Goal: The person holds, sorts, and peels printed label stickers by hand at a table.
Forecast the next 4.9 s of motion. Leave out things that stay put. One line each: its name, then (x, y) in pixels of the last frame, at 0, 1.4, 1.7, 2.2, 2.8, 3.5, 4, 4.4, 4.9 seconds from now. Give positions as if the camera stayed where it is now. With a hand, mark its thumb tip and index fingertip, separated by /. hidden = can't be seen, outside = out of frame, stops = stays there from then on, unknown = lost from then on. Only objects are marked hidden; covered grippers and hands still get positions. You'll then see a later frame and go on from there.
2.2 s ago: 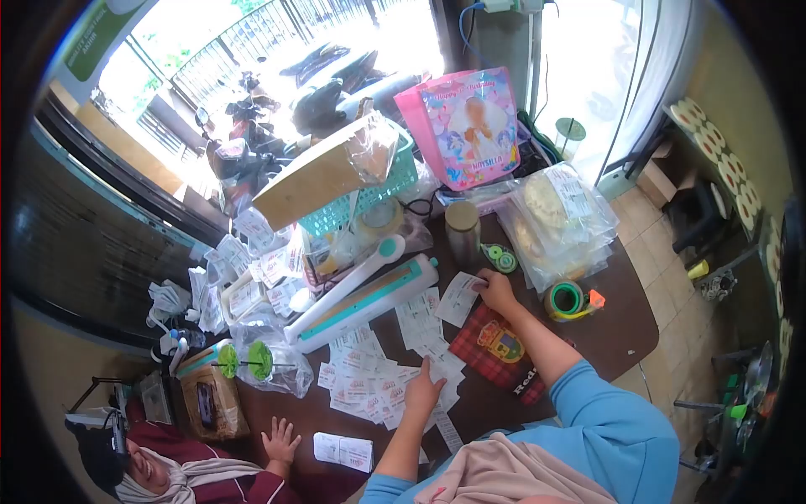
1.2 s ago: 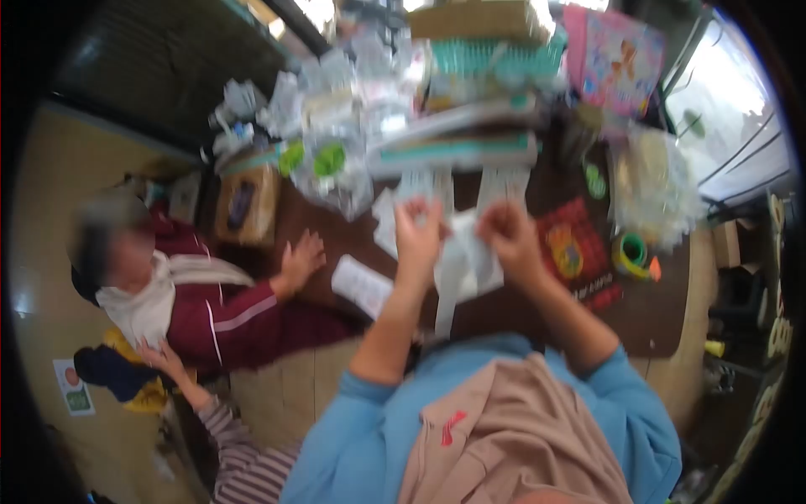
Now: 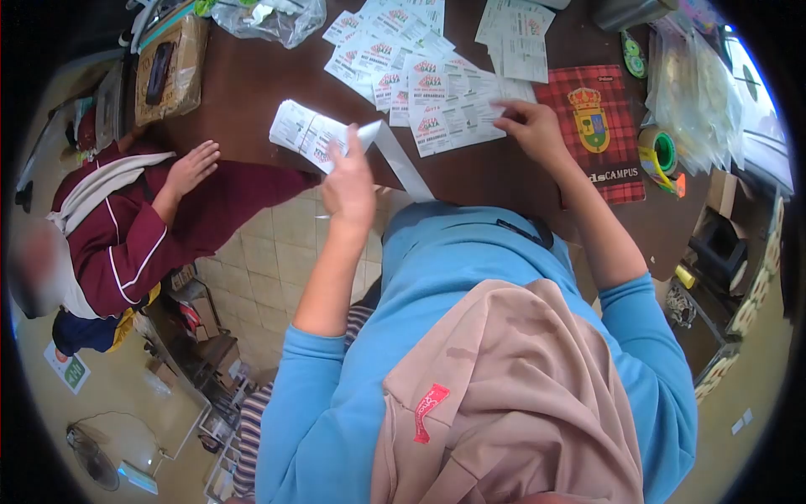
white sticker backing strip: (393, 154) (383, 195) (402, 166) (427, 168) (369, 157) (389, 180) (356, 242) (405, 148) (419, 151)
printed paper label: (466, 86) (459, 93) (493, 35) (511, 39) stops
printed paper label: hidden hidden hidden hidden (452, 116) (458, 115) (444, 72) hidden hidden
left hand: (356, 160)/(354, 134) (362, 163)/(366, 145) (384, 130)/(386, 113) (411, 138)/(413, 123) (400, 156)/(408, 128) (436, 160)/(443, 131) (366, 221)/(358, 235) (373, 111)/(404, 115) (400, 128)/(412, 121)
right hand: (498, 125)/(494, 109) (484, 126)/(479, 103) (524, 55)/(531, 43) (448, 178)/(442, 169) (474, 124)/(473, 96) (486, 112)/(481, 87) (492, 88)/(494, 80) (455, 129)/(448, 106) (440, 160)/(433, 146)

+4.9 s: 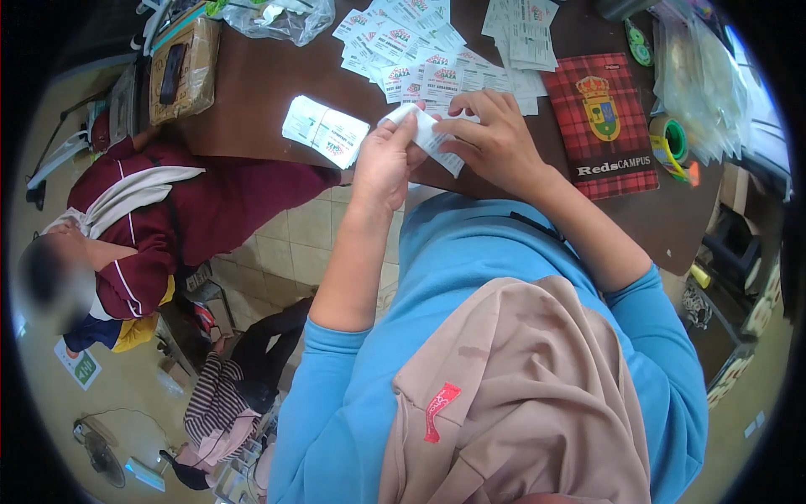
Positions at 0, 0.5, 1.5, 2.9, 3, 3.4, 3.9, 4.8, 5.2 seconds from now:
white sticker backing strip: (432, 139) (421, 157) (420, 169) (440, 142) (440, 136) (441, 149) (435, 179) (438, 170) (422, 168)
printed paper label: hidden (460, 78) (462, 74) (519, 26) (533, 42) (533, 42) hidden hidden hidden
printed paper label: hidden hidden hidden (471, 82) (471, 82) (471, 82) (471, 82) (472, 80) (526, 86)
left hand: (412, 116)/(424, 110) (403, 136)/(396, 129) (445, 134)/(454, 108) (421, 120)/(422, 107) (424, 119)/(426, 105) (436, 137)/(435, 123) (429, 138)/(431, 113) (425, 140)/(434, 124) (408, 159)/(409, 140)
right hand: (453, 146)/(445, 131) (471, 148)/(470, 144) (486, 98)/(487, 67) (519, 49)/(518, 36) (494, 86)/(488, 69) (463, 156)/(462, 151) (479, 108)/(486, 93) (496, 106)/(507, 74) (563, 102)/(559, 97)

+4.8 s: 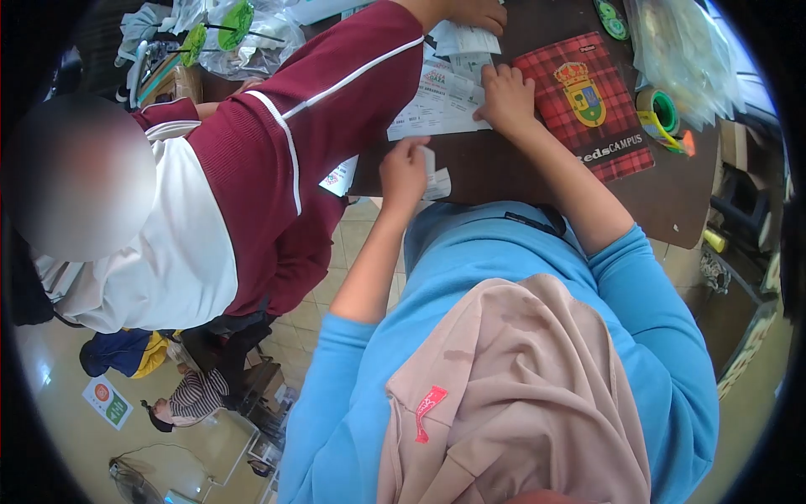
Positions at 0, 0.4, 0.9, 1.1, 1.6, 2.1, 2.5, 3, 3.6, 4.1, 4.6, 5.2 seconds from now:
white sticker backing strip: (435, 178) (418, 178) (460, 149) (455, 146) (449, 155) (453, 154) (438, 167) (417, 157) (430, 179) (434, 161) (442, 132) (450, 134)
printed paper label: (456, 86) (506, 83) (522, 38) stops
printed paper label: hidden hidden (476, 89) (476, 89) (476, 89) (476, 89) (476, 89) (464, 83) (468, 86) (469, 83) (502, 37) (485, 14)
left hand: (418, 151)/(425, 134) (403, 171)/(402, 153) (443, 139)/(442, 120) (444, 142)/(443, 124) (440, 152)/(440, 135) (444, 150)/(445, 134) (418, 135)/(423, 126) (458, 129)/(467, 99) (430, 137)/(428, 130) (414, 138)/(416, 128) (426, 112)/(427, 102) (439, 117)/(442, 112)
right hand: (481, 107)/(487, 74) (542, 92)/(539, 88) (486, 141)/(475, 126) (481, 155)/(474, 147) (476, 164)/(469, 153) (475, 162)/(474, 154) (491, 110)/(490, 103) (480, 94)/(479, 70) (495, 97)/(493, 71) (496, 97)/(495, 75) (529, 47)/(535, 35) (468, 138)/(471, 136)

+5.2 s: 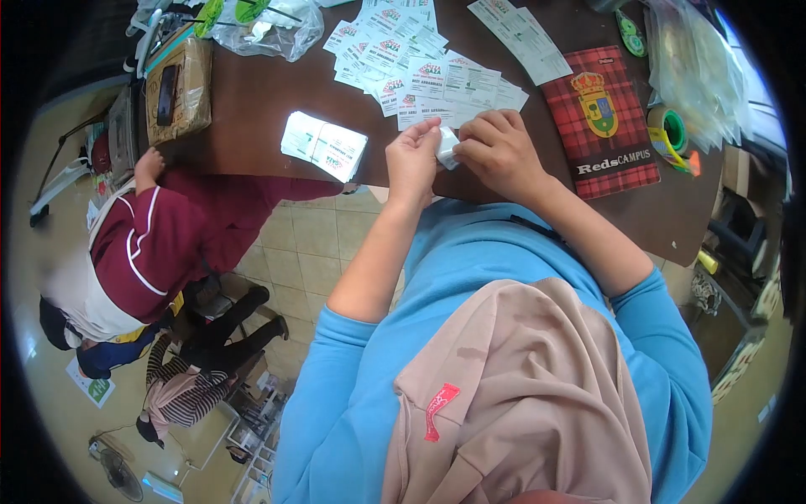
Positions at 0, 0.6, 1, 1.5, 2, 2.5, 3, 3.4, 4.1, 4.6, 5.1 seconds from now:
white sticker backing strip: (447, 146) (442, 176) (399, 155) (409, 181) (422, 161) (436, 142) (449, 158) (448, 182) (410, 158) (444, 167) (438, 157)
printed paper label: (453, 82) (452, 80) (451, 77) (456, 79) (453, 79) (529, 20) stops
left hand: (436, 127)/(440, 120) (437, 128)/(438, 96) (439, 126)/(449, 93) (402, 150)/(407, 139) (402, 144)/(405, 129) (411, 120)/(414, 105) (433, 137)/(436, 128) (442, 134)/(446, 108) (450, 138)/(465, 107) (423, 153)/(428, 142) (418, 150)/(419, 135)
right hand: (467, 154)/(470, 153) (462, 92)/(468, 69) (467, 92)/(472, 68) (482, 87)/(482, 67) (483, 84)/(480, 66) (482, 91)/(480, 70) (471, 168)/(470, 165) (486, 111)/(488, 88) (496, 98)/(496, 77) (499, 96)/(497, 79) (502, 92)/(503, 79)

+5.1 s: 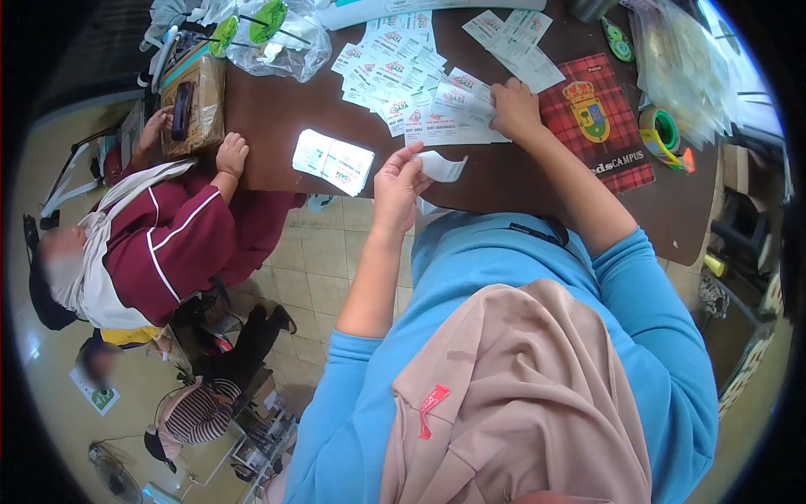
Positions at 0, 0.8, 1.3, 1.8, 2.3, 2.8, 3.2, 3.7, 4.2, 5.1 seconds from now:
white sticker backing strip: (440, 166) (441, 153) (438, 167) (451, 188) (418, 172) (431, 209) (391, 218) (391, 198) (449, 148) (451, 180)
printed paper label: (470, 103) (506, 38) (506, 38) (506, 38) (506, 38) (506, 38) (506, 38) hidden hidden hidden
printed paper label: hidden (481, 95) (481, 95) (474, 93) (476, 94) (474, 93) (465, 102) (491, 69) (532, 58) (532, 58)
left hand: (420, 159)/(421, 146) (431, 141)/(432, 128) (420, 143)/(423, 133) (451, 140)/(459, 112) (458, 143)/(473, 111) (434, 174)/(441, 145) (367, 203)/(372, 189) (369, 185)/(369, 164) (433, 129)/(440, 120) (435, 151)/(441, 140)
right hand: (499, 106)/(499, 94) (467, 163)/(458, 153) (483, 136)/(484, 134) (485, 113)/(491, 105) (484, 111)/(496, 104) (495, 120)/(503, 91) (496, 117)/(499, 89) (507, 77)/(511, 63) (477, 165)/(465, 149) (500, 168)/(499, 166)

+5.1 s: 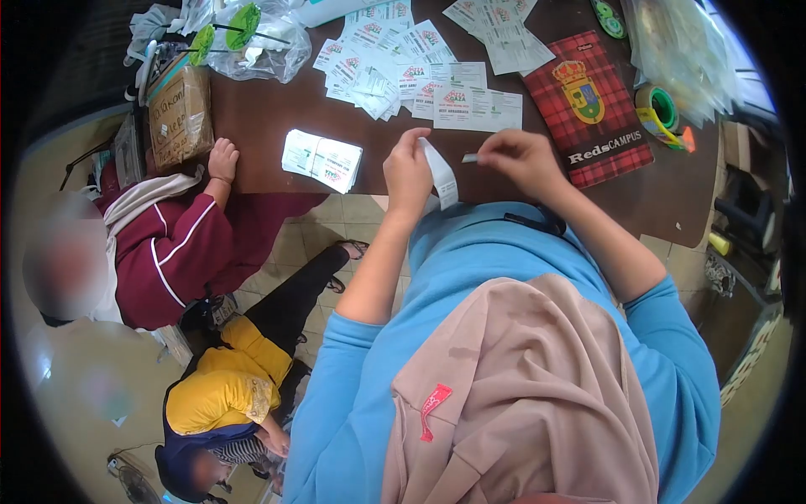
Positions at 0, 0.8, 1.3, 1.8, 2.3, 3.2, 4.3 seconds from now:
white sticker backing strip: (440, 171) (419, 166) (413, 168) (426, 146) (431, 157) (439, 175) (418, 161)
printed paper label: (479, 110) (473, 108) (474, 108) (465, 48) stops
left hand: (421, 143)/(427, 132) (458, 155)/(473, 124) (404, 148)/(410, 141) (411, 126)/(409, 113) (416, 133)/(417, 125) (427, 137)/(428, 120) (398, 153)/(401, 143)
right hand: (488, 158)/(487, 156) (495, 121)/(501, 95) (503, 122)/(505, 99) (472, 102)/(466, 77) (456, 168)/(454, 161) (468, 116)/(469, 101) (477, 94)/(487, 67)

